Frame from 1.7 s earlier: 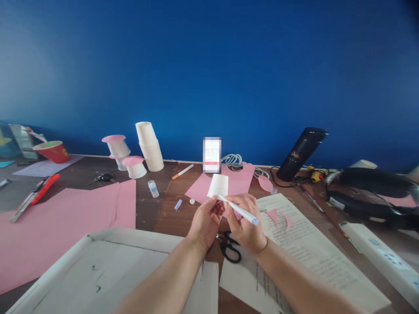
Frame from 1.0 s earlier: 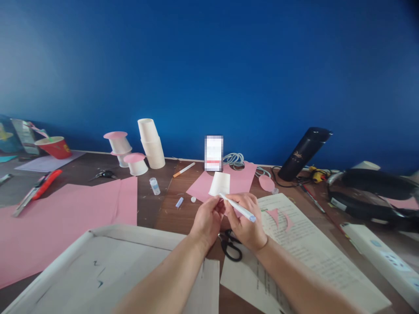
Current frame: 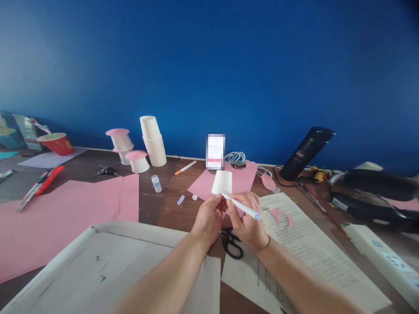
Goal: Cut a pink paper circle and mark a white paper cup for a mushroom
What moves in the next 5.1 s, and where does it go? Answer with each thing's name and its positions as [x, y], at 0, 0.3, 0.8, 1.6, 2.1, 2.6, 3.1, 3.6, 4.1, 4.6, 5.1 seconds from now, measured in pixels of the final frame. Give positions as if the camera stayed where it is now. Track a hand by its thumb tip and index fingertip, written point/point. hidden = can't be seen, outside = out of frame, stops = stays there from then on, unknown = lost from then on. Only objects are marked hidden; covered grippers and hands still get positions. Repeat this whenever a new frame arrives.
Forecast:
white marker with light blue end: [242, 207] [242, 206] [243, 203] [246, 202] [246, 200] [248, 200] [247, 199] [256, 198] [249, 198] stops
left hand: [222, 193]/[223, 193] [224, 193]/[226, 194] [227, 194]/[230, 196] [228, 195]/[231, 195] [228, 195]/[232, 195] [227, 195]/[231, 196] stops
right hand: [231, 202]/[229, 198] [231, 201]/[229, 198] [232, 201]/[228, 197] [234, 199]/[231, 194] [234, 198]/[231, 192] [237, 197]/[235, 191] [235, 197]/[234, 192] [242, 194]/[240, 189] [236, 197]/[235, 191] stops

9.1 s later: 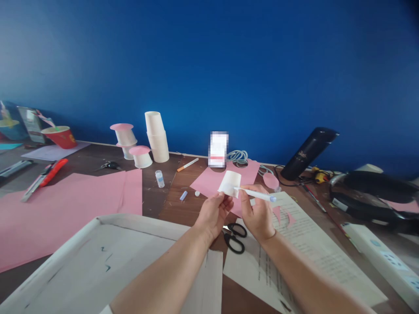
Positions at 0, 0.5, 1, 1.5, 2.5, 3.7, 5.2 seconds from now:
white marker with light blue end: [256, 194] [260, 196] [252, 195] [253, 196] [245, 197] [249, 196] [249, 195]
left hand: [225, 193]/[225, 193] [223, 193]/[223, 193] [222, 193]/[224, 193] [223, 193]/[225, 192] [227, 191]/[229, 193] [228, 191]/[229, 193] [228, 193]/[232, 200]
right hand: [243, 191]/[240, 190] [244, 192]/[241, 191] [239, 194]/[237, 193] [240, 194]/[237, 192] [234, 196]/[232, 193] [237, 194]/[234, 191] [237, 193]/[234, 190]

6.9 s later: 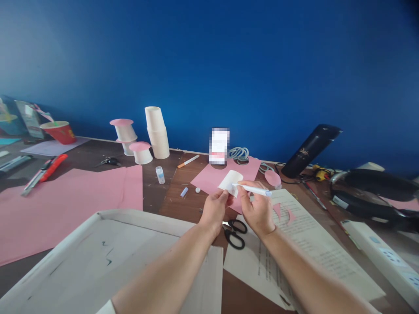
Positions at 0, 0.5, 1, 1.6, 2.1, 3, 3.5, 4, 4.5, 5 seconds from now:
white marker with light blue end: [253, 189] [254, 190] [250, 192] [255, 191] [253, 191] [252, 190] [253, 190] [262, 190] [255, 188] [254, 191]
left hand: [230, 189]/[234, 193] [228, 188]/[229, 190] [226, 188]/[228, 189] [222, 189]/[224, 188] [222, 189]/[223, 189] [225, 188]/[227, 188] [225, 188]/[227, 189] [223, 189]/[225, 188] [227, 188]/[229, 189] [227, 188]/[228, 190]

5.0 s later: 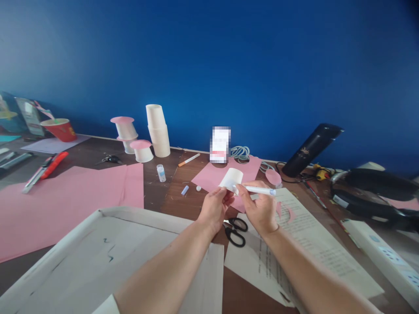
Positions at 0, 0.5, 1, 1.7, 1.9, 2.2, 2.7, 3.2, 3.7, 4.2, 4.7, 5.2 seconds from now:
right hand: [239, 187]/[242, 187] [240, 188]/[240, 188] [242, 188]/[241, 187] [239, 189]/[236, 187] [239, 188]/[237, 185] [240, 187]/[237, 186] [244, 188]/[240, 183] [239, 190]/[235, 186] [243, 189]/[239, 185] [239, 190]/[235, 186] [248, 186]/[243, 181] [245, 187]/[241, 183]

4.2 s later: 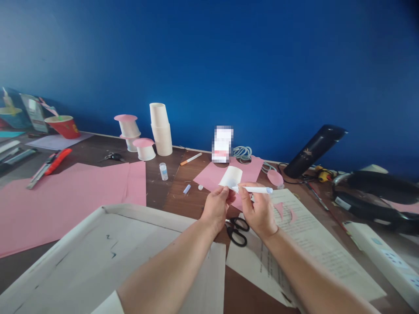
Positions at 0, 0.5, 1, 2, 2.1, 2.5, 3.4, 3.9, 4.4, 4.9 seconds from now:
white marker with light blue end: [253, 189] [265, 189] [259, 188] [259, 188] [258, 188] [260, 189] [255, 189] [257, 189] [256, 189] [259, 193]
right hand: [242, 189]/[238, 186] [251, 186]/[246, 181] [248, 187]/[244, 183] [247, 187]/[243, 183] [247, 188]/[244, 184] [248, 188]/[244, 183] [245, 188]/[241, 182] [246, 187]/[241, 182] [244, 188]/[241, 182] [249, 189]/[247, 179]

